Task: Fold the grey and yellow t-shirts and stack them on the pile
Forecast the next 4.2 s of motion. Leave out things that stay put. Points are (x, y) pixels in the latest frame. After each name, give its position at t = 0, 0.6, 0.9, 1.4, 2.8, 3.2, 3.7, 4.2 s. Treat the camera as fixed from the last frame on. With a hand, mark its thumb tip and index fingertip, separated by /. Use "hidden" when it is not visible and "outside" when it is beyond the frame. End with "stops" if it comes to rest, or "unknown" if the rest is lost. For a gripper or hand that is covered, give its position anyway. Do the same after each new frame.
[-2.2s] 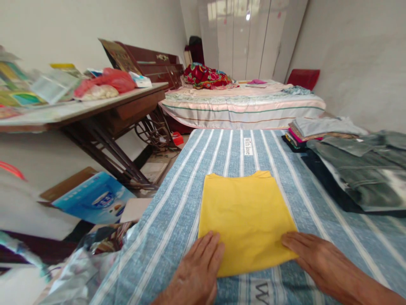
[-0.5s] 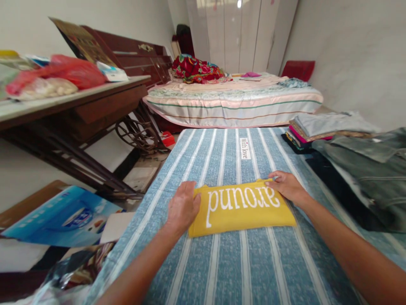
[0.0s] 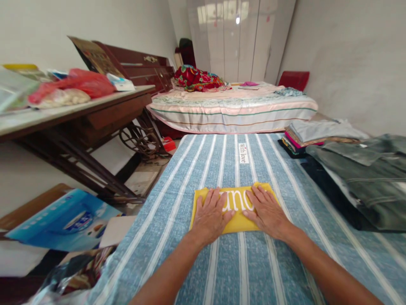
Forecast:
yellow t-shirt: (236, 209) (239, 209) (238, 210) (239, 209) (245, 258) (250, 271) (245, 263) (249, 280)
left hand: (231, 212)/(226, 195) (203, 197)/(202, 193) (204, 198)/(202, 194) (205, 197)/(203, 191) outside/(173, 280) outside outside outside
right hand: (244, 211)/(247, 193) (263, 189)/(264, 183) (261, 192)/(265, 189) (260, 192)/(265, 188) outside (294, 244)/(288, 244) (319, 302)/outside (295, 274)/(281, 278)

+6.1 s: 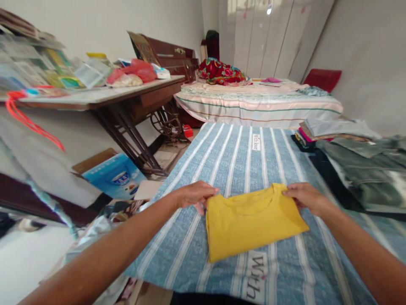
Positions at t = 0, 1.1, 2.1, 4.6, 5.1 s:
yellow t-shirt: (252, 222) (251, 221) (241, 213) (240, 207) (240, 208)
left hand: (221, 192)/(216, 200) (214, 211)/(210, 211) (214, 202)/(208, 201) unknown
right hand: (282, 190)/(289, 193) (281, 189)/(281, 189) (280, 186)/(278, 181) (285, 182)/(284, 178) (285, 182)/(285, 178)

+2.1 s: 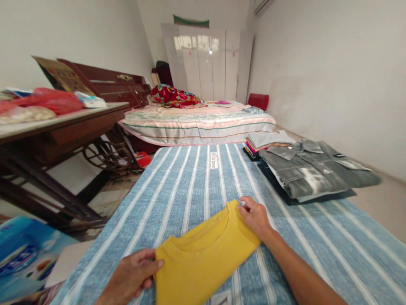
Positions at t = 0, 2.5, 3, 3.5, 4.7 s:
yellow t-shirt: (204, 256) (201, 249) (201, 250) (202, 250) (222, 257)
right hand: (239, 207)/(238, 202) (244, 201)/(243, 196) (244, 201)/(243, 196) (243, 202)/(243, 198) (246, 215)/(248, 213)

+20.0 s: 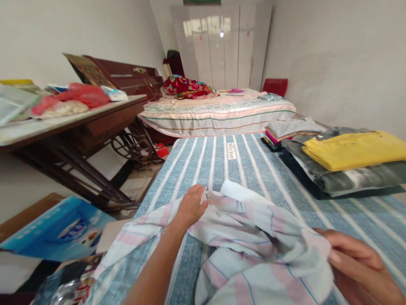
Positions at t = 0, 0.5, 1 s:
pale grey shirt with pink stripes: (247, 241) (240, 223) (235, 222)
left hand: (206, 202)/(206, 189) (196, 170)/(194, 178) (186, 196)/(182, 204)

